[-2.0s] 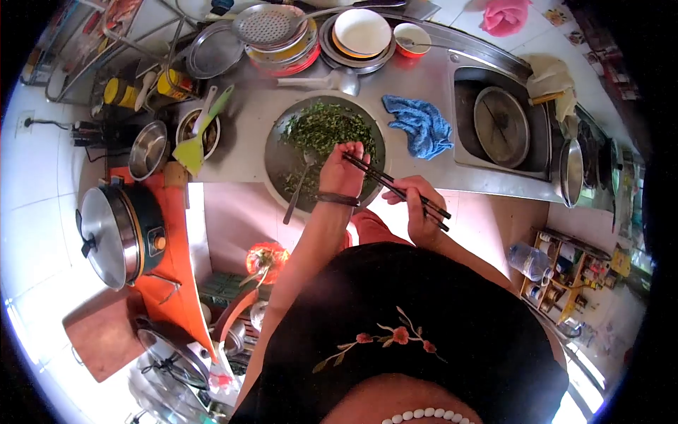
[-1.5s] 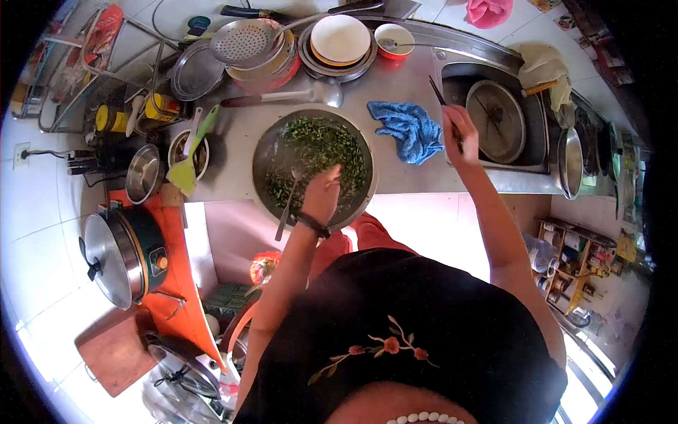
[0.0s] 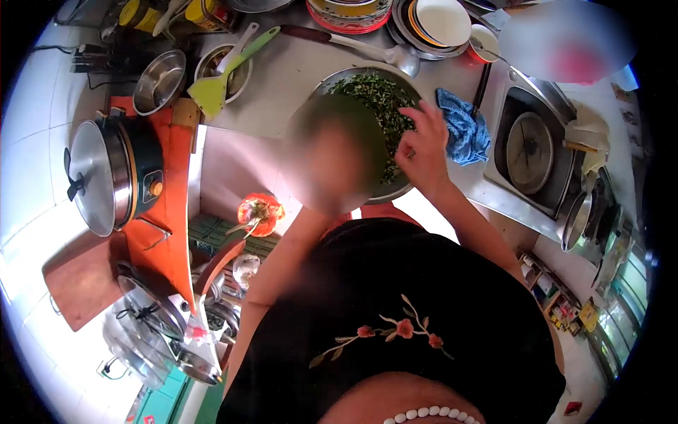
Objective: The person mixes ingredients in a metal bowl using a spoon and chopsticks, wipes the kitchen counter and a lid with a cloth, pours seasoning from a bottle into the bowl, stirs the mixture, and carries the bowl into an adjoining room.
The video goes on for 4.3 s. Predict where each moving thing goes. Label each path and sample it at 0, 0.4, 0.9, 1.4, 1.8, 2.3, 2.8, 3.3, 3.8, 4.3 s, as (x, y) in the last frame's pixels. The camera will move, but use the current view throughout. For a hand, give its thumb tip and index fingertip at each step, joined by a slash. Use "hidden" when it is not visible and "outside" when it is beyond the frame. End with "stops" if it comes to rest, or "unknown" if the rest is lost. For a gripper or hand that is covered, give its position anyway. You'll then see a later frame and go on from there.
large metal bowl of chopped greens: (371, 122) (367, 130) (372, 130) (359, 140) (339, 126) (305, 163) (291, 295) (281, 368) (273, 360) (277, 401)
metal spoon: hidden hidden (346, 132) (371, 109) (434, 145) (344, 219) (252, 343) hidden hidden hidden
left hand: (365, 158)/(358, 133) (296, 150)/(286, 136) (313, 154)/(313, 151) (299, 149)/(300, 144) (282, 161)/(282, 151) (302, 235)/(303, 231) (311, 336)/(306, 330) (308, 389)/(306, 384) (306, 377)/(304, 374) (303, 416)/(301, 411)
right hand: (399, 148)/(401, 135) (362, 163)/(349, 144) (352, 157)/(348, 152) (363, 110)/(344, 106) (421, 140)/(413, 136) (347, 225)/(338, 228) (251, 352)/(252, 347) (309, 390)/(308, 393) (278, 389)/(279, 391) (265, 421)/(265, 423)

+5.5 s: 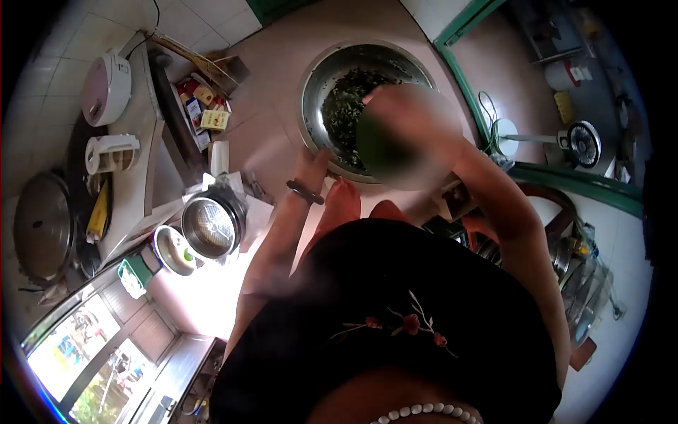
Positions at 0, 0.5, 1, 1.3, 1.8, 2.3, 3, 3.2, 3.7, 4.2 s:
large metal bowl of chopped greens: (368, 111) (344, 7) outside outside outside outside outside outside outside outside
metal spoon: hidden (384, 71) outside outside outside stops
green paneled door leaf: (281, 7) (281, 7) (281, 7) (281, 7) (281, 7) (281, 7) outside outside hidden outside
left hand: (328, 149)/(331, 146) (309, 33)/(309, 35) outside outside outside outside outside outside outside outside
right hand: (376, 108)/(371, 103) (380, 12)/(373, 12) outside outside outside unknown

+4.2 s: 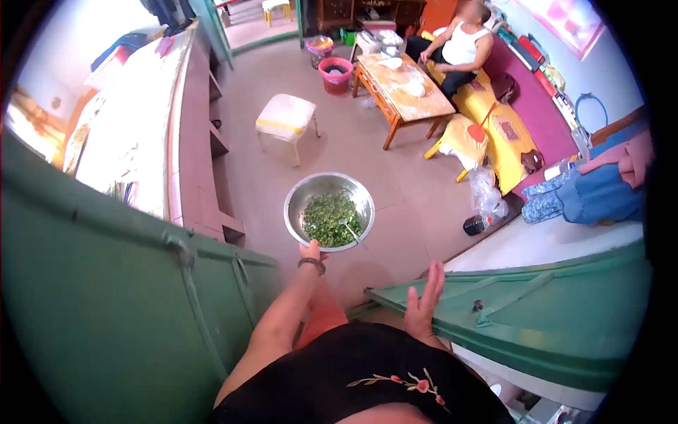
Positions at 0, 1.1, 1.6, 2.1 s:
large metal bowl of chopped greens: (329, 212) (314, 194) (319, 197) (313, 227)
green door leaf with latch: (509, 307) (459, 330) stops
left hand: (315, 242)/(312, 237) (303, 224)/(300, 224) (287, 225)/(284, 219) (264, 236)/(263, 232)
right hand: (414, 290)/(433, 266) (424, 324)/(428, 321) (373, 370)/(378, 367) (307, 380)/(313, 378)

